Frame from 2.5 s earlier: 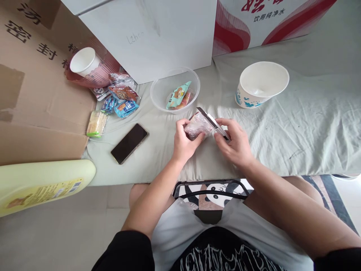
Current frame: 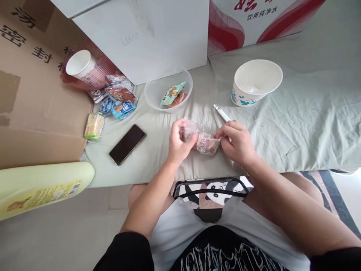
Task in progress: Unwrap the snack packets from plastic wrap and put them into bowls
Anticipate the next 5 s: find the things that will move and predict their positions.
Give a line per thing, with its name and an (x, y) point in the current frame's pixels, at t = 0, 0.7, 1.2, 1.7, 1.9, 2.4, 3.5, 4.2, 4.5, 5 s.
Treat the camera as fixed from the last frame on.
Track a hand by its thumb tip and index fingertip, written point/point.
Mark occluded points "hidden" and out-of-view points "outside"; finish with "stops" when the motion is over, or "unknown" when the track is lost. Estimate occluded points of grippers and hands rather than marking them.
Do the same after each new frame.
clear plastic wrap sheet: (202, 140) (194, 132) (195, 137) (196, 143) (194, 146) (191, 151) (188, 154) (189, 154) (184, 155) (184, 152)
red and cream snack packets: (207, 145) (191, 131) (184, 142) stops
left hand: (195, 133)/(183, 121) (170, 135)/(172, 136) (170, 155)/(170, 160) (175, 155)/(169, 157) (170, 150)/(167, 154) (171, 139)/(166, 140) (163, 139)/(166, 141) (172, 141)/(175, 140) (168, 131)/(170, 135) (165, 127)/(165, 130)
right hand: (224, 137)/(216, 139) (225, 128)/(220, 123) (199, 160)/(192, 155) (195, 169)/(191, 168) (192, 168)/(192, 170) (193, 174)/(204, 176) (192, 165)/(197, 167) (192, 163)/(199, 167) (192, 166)/(201, 169) (200, 151)/(206, 158)

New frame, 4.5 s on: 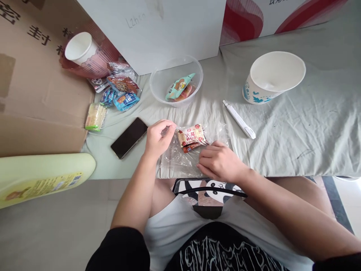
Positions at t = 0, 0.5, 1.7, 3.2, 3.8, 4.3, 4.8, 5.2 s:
clear plastic wrap sheet: (189, 152) (189, 149) (195, 149) (196, 149) (203, 142) (203, 141) (203, 140) (202, 138)
left hand: (174, 125)/(175, 130) (170, 121)/(169, 125) (179, 130)/(179, 125) (170, 116)/(167, 123) (174, 126)/(170, 119) (172, 126)/(163, 116) (152, 105)/(156, 114) (157, 108)/(159, 114)
right hand: (197, 163)/(205, 167) (207, 149)/(211, 156) (215, 143)/(212, 139) (210, 124)/(204, 125) (232, 95)/(226, 90) (226, 101)/(226, 91) (226, 104)/(227, 94) (225, 104)/(226, 95)

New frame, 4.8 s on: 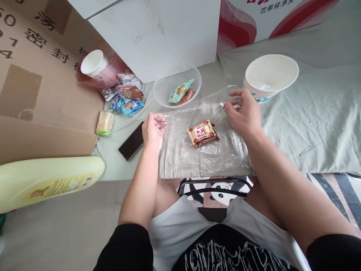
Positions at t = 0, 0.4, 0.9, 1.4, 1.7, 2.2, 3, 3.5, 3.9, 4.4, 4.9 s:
clear plastic wrap sheet: (204, 140) (203, 138) (203, 139) (203, 141) (203, 141) (204, 143) (203, 148) (204, 146) (204, 144) (206, 139) (208, 141)
red and cream snack packets: (202, 134) (202, 134) (202, 134) (194, 138) (196, 136) (201, 140) (204, 127) (175, 91) stops
left hand: (156, 109)/(160, 117) (160, 111)/(163, 117) (165, 118)/(161, 111) (177, 130)/(182, 126) (181, 128)/(187, 123) (183, 128)/(188, 123) (183, 130)/(189, 125) (183, 129)/(190, 126) (181, 135)/(185, 132) (202, 165)/(211, 160) (184, 150)/(186, 152)
right hand: (225, 105)/(226, 96) (224, 105)/(225, 96) (230, 101)/(228, 99) (203, 144)/(189, 135) (202, 141)/(192, 128) (208, 140)/(198, 135) (191, 134)/(193, 121) (194, 149)/(189, 139) (222, 161)/(217, 161) (242, 157)/(236, 157) (232, 162)/(228, 160)

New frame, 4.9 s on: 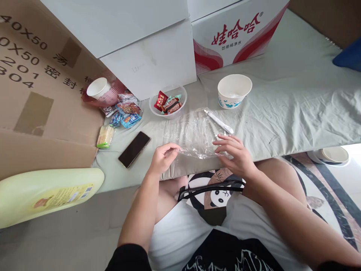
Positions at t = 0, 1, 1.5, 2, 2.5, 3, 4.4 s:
clear plastic wrap sheet: (196, 139) (200, 138) (198, 141) (196, 138) (199, 140) (199, 144) (215, 194)
left hand: (178, 148)/(180, 151) (179, 148)/(173, 138) (169, 139)/(168, 144) (167, 138)/(167, 142) (168, 135)/(168, 140) (169, 138)/(167, 135) (198, 168)/(199, 168)
right hand: (217, 153)/(214, 153) (230, 136)/(226, 147) (228, 136)/(229, 129) (223, 141)/(228, 124) (231, 134)/(233, 127) (231, 138)/(226, 139) (227, 148)/(221, 137)

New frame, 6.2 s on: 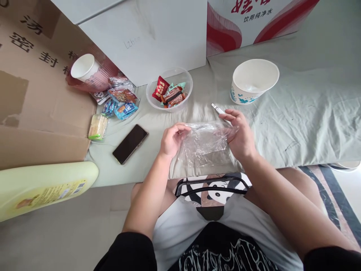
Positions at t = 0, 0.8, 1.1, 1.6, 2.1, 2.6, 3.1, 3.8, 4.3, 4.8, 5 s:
white utility knife: (221, 113) (221, 113) (221, 113) (221, 113) (221, 113) (221, 113) (221, 113) (237, 106) (238, 112) (230, 115) (225, 119)
clear plastic wrap sheet: (206, 146) (202, 131) (202, 133) (203, 137) (210, 121) (201, 138) (204, 138) (198, 122) (226, 103) (249, 88) (249, 88)
left hand: (180, 126)/(188, 132) (197, 132)/(195, 131) (192, 133)/(189, 128) (187, 133)/(185, 134) (185, 127)/(178, 125) (199, 135)/(201, 131) (209, 146)/(202, 138) (202, 118)/(186, 118) (245, 84)/(255, 77) (222, 70)/(229, 72) (178, 95)/(181, 97)
right hand: (233, 119)/(223, 112) (212, 132)/(215, 120) (211, 132)/(214, 131) (218, 126)/(222, 135) (214, 131)/(220, 133) (202, 138)/(208, 139) (203, 138)/(207, 130) (228, 116)/(226, 118) (233, 118)/(232, 119) (230, 118)/(226, 120) (227, 123)/(222, 119)

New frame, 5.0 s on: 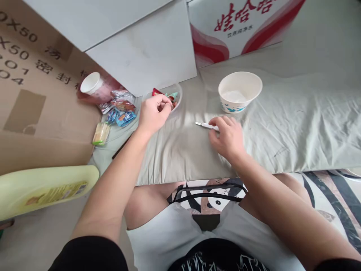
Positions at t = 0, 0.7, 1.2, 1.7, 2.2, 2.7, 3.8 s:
white utility knife: (211, 126) (205, 130) (206, 128) (206, 127) (198, 122) (185, 136) (204, 126)
blue snack packet in plastic wrap: (126, 118) (127, 121) (143, 137) (189, 143) (168, 129) (166, 127) (187, 143)
left hand: (167, 105)/(170, 107) (131, 128)/(125, 121) (133, 132)/(141, 129) (177, 140)/(189, 136) (174, 138)/(163, 123) (172, 134)/(153, 118) (177, 140)/(176, 141)
right hand: (214, 130)/(210, 126) (212, 133)/(210, 131) (209, 136)/(207, 134) (194, 134)/(201, 128) (198, 132)/(194, 125) (188, 141)/(185, 135) (208, 134)/(199, 129)

